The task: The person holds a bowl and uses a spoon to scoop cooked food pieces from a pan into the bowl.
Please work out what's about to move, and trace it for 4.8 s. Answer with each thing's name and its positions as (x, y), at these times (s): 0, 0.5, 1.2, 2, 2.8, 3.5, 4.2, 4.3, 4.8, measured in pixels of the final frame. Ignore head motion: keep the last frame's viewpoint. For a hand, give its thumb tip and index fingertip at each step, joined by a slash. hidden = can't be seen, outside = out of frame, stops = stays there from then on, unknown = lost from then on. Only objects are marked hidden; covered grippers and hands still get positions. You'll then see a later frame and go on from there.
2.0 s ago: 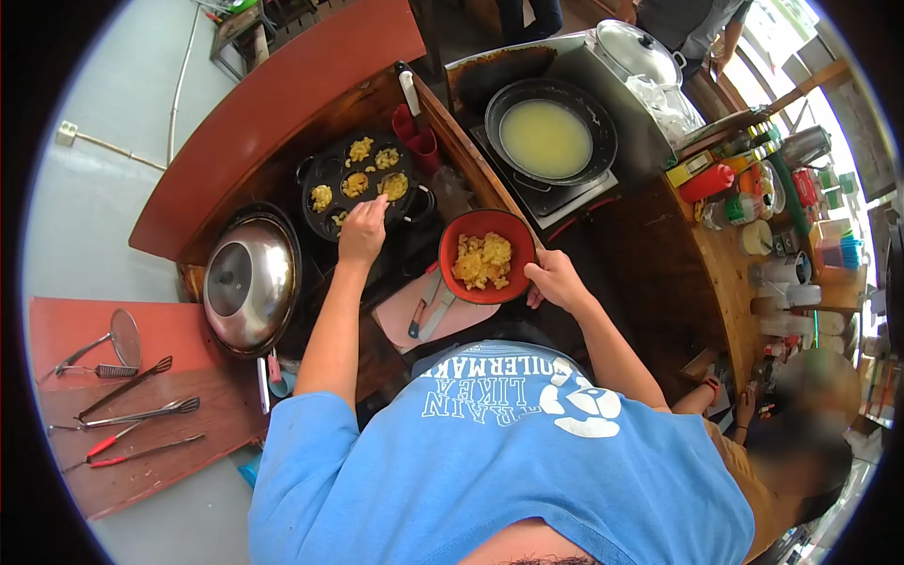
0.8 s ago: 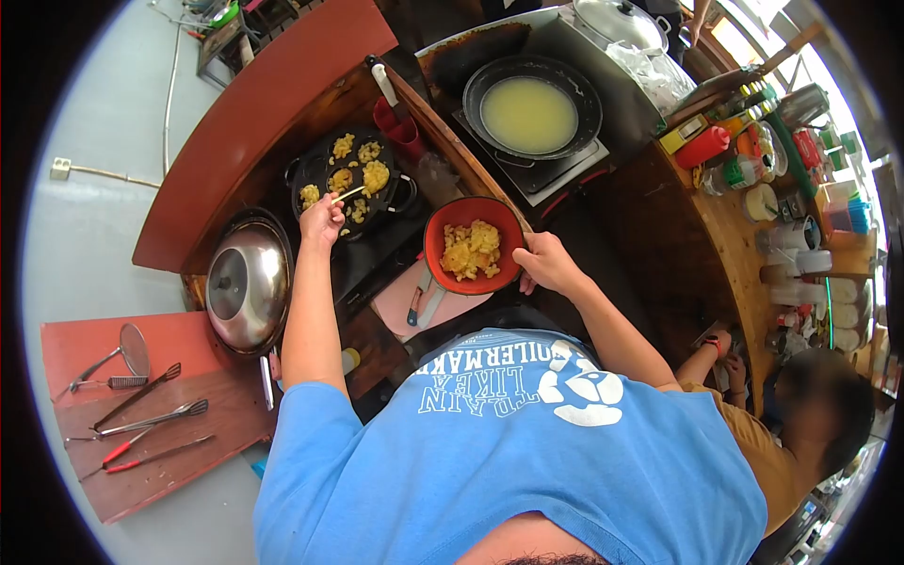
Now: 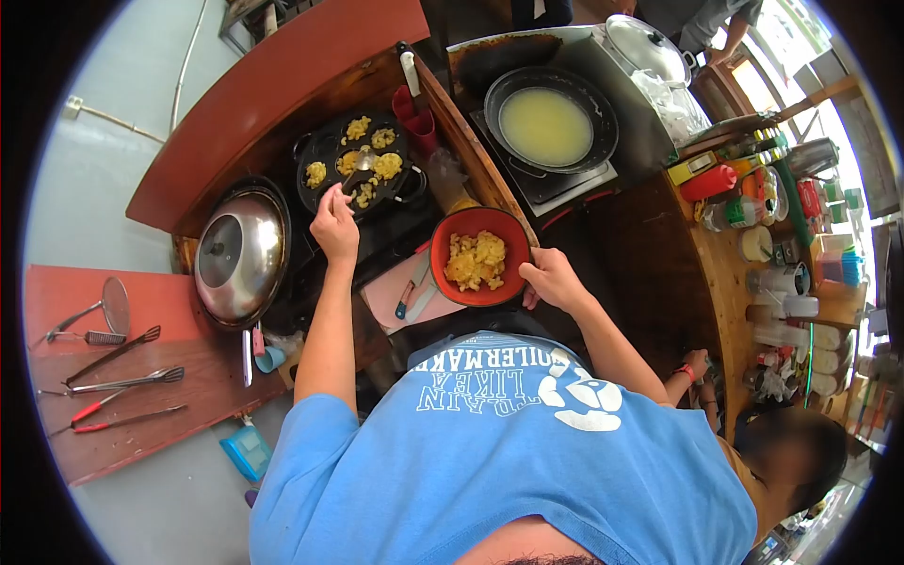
red bowl: (480, 256) (481, 260) (481, 260) (435, 227) (417, 188) (413, 175) (410, 181) (414, 184) (422, 192)
long metal spoon: (355, 172) (355, 172) (330, 130) (330, 181) (343, 176) (332, 176) (375, 187) (380, 187) (385, 192)
left hand: (345, 187)/(344, 178) (333, 177)/(339, 176) (318, 130)/(319, 129) (321, 181)/(323, 178) (335, 177)/(339, 175) (318, 181)/(323, 181) (353, 219)/(354, 205) (354, 221)/(356, 207) (342, 213)/(355, 210)
right hand: (523, 264)/(517, 273) (524, 268)/(516, 273) (521, 272)/(514, 280) (477, 234)/(474, 244) (451, 195)/(458, 210) (444, 179)/(452, 200) (445, 189)/(452, 214) (449, 192)/(454, 215) (460, 200)/(463, 209)

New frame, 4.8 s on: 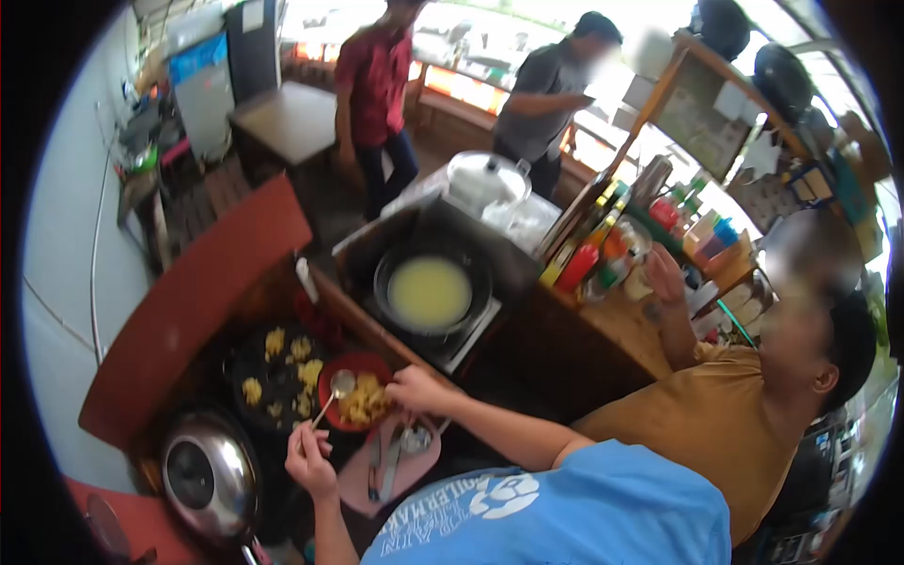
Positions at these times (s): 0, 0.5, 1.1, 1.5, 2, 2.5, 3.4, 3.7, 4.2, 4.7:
red bowl: (356, 391) (368, 386) (383, 385) (383, 386) (384, 386) (386, 386) (386, 386) (387, 386) (385, 387) (346, 377)
long metal spoon: (331, 401) (287, 377) (270, 354) (266, 340) (290, 346) (297, 358) (301, 353) (295, 356) (292, 357) (291, 381)
left hand: (302, 427)/(311, 422) (259, 407)/(267, 401) (260, 364)/(260, 358) (258, 348)/(255, 342) (285, 357)/(288, 349) (289, 359)/(290, 355) (294, 353)/(294, 350) (280, 357)/(282, 354) (273, 362)/(276, 360) (276, 400)/(279, 392)
right hand: (390, 388)/(394, 394) (400, 383)/(402, 388) (416, 384)/(413, 391) stops

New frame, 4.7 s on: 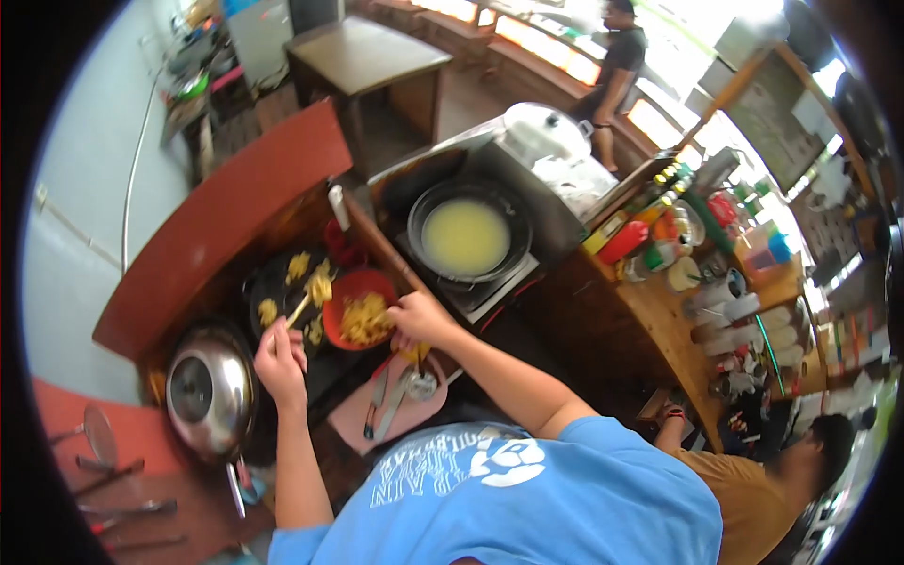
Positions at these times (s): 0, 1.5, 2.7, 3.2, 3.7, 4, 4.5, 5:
red bowl: (360, 309) (400, 331) stops
long metal spoon: (301, 307) (293, 272) (286, 266) (283, 271) (280, 275) stops
left hand: (282, 324)/(287, 316) (287, 276)/(289, 268) (280, 267)/(282, 267) (264, 247)/(265, 250) (264, 267)/(271, 273) (267, 267)/(268, 279) (280, 273)/(279, 284) (279, 276)/(278, 286)
right hand: (392, 308)/(396, 319) (435, 338)/(435, 345) stops

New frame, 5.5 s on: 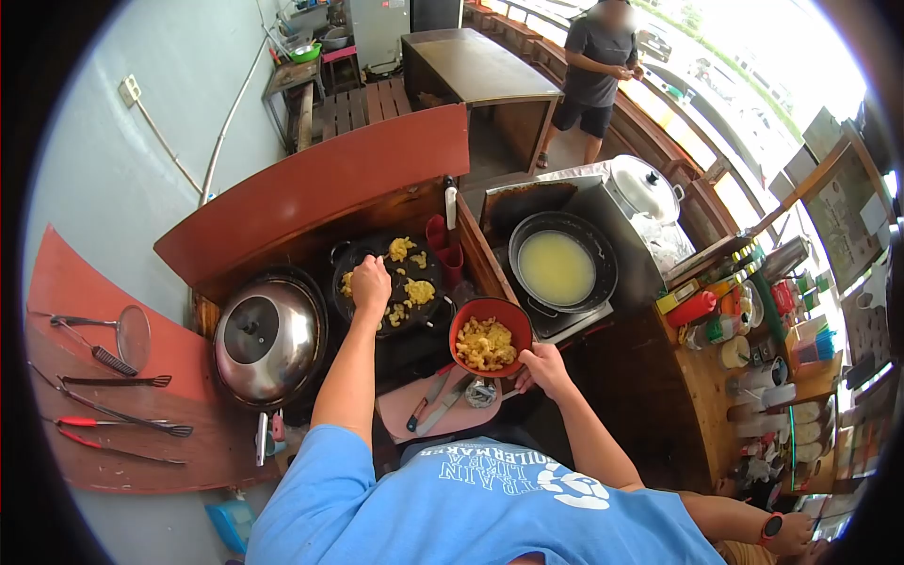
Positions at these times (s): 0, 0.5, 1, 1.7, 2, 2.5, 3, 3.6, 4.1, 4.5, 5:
red bowl: (490, 336) (494, 338) (489, 337) (493, 336) (493, 336) (491, 336) (492, 334) (481, 324) (453, 306) (469, 315) (485, 335)
long metal spoon: (384, 257) hidden hidden (392, 260) (392, 258) (393, 259) (393, 260) (381, 267) (379, 290) (429, 324) (380, 274)
yellow fried egg piece: (400, 249) (400, 249) (400, 249) (400, 249) (400, 249) (400, 249) (400, 249) (399, 250) (400, 261) (462, 311) hidden
left hand: (380, 254)/(375, 264) (386, 255)/(381, 263) (391, 259)/(384, 267) (387, 257)/(381, 267) (387, 258)/(382, 266) (390, 257)/(383, 266) (385, 256)/(380, 264) (364, 266)/(371, 275) (349, 299)/(358, 310) (410, 346)/(408, 334) (356, 281)/(359, 288)
right hand: (522, 352)/(513, 353) (525, 352)/(518, 357) (522, 353)/(516, 358) (525, 352)/(516, 352) (525, 351)/(517, 353) (522, 352)/(513, 350) (522, 351)/(513, 352) (511, 340)/(503, 346) (479, 315)/(479, 336) (497, 329)/(495, 349) (513, 350)/(508, 359)

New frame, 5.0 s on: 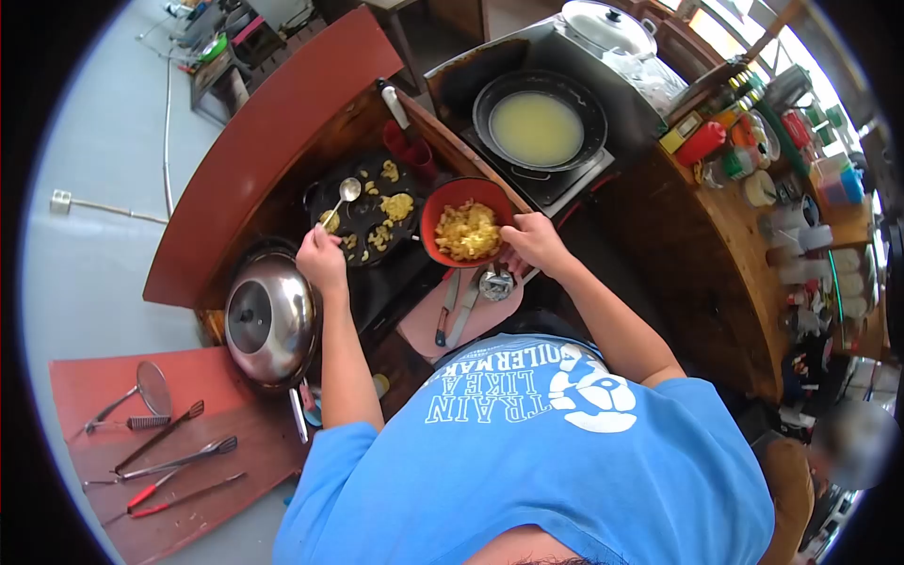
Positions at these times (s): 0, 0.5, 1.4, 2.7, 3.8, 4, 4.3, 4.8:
long metal spoon: (339, 203) (345, 176) (363, 175) (370, 184) (383, 188) stops
left hand: (317, 221)/(325, 227) (336, 182)/(337, 187) (347, 184)/(346, 185) (357, 189)/(355, 192) unknown
right hand: (503, 229)/(503, 241) (522, 235)/(519, 245) stops

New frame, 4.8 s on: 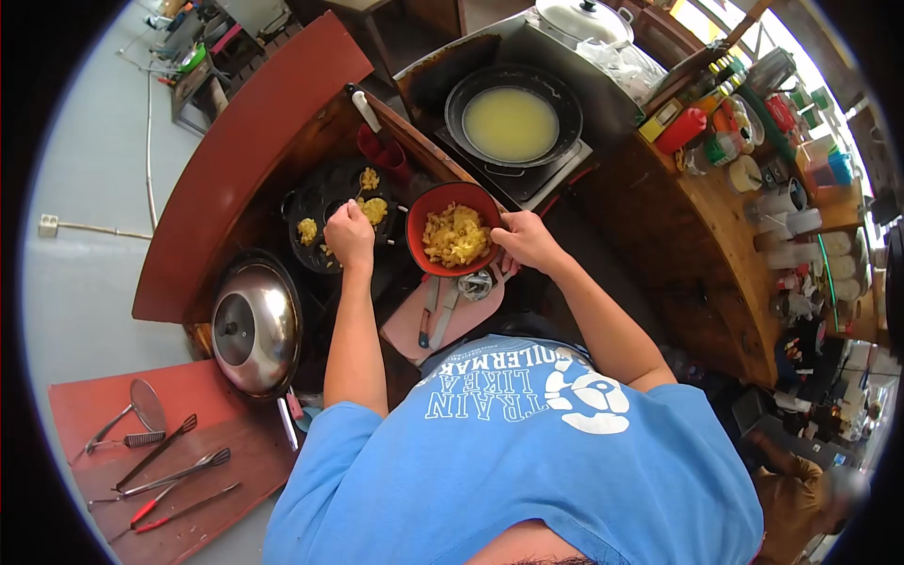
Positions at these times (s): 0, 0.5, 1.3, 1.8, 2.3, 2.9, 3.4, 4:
red bowl: (453, 229) (455, 230) (454, 229) (455, 229) (425, 218) (428, 224) (454, 230) (456, 233)
long metal spoon: (360, 194) (362, 194) (361, 196) (350, 201) (342, 225) (324, 237) (302, 254) (301, 237)
left hand: (352, 195)/(353, 207) (354, 196)/(356, 207) (355, 199)/(356, 209) (333, 205)/(340, 212) (318, 246)/(332, 254) (310, 257)/(314, 256) (301, 262)/(302, 269) (297, 240)/(296, 248)
right hand: (497, 230)/(491, 233) (499, 231)/(493, 234) (498, 232)/(494, 237) (498, 231)/(492, 236) (462, 219)/(466, 230) (463, 226)/(467, 238) (493, 235)/(490, 243) (495, 235)/(491, 244)

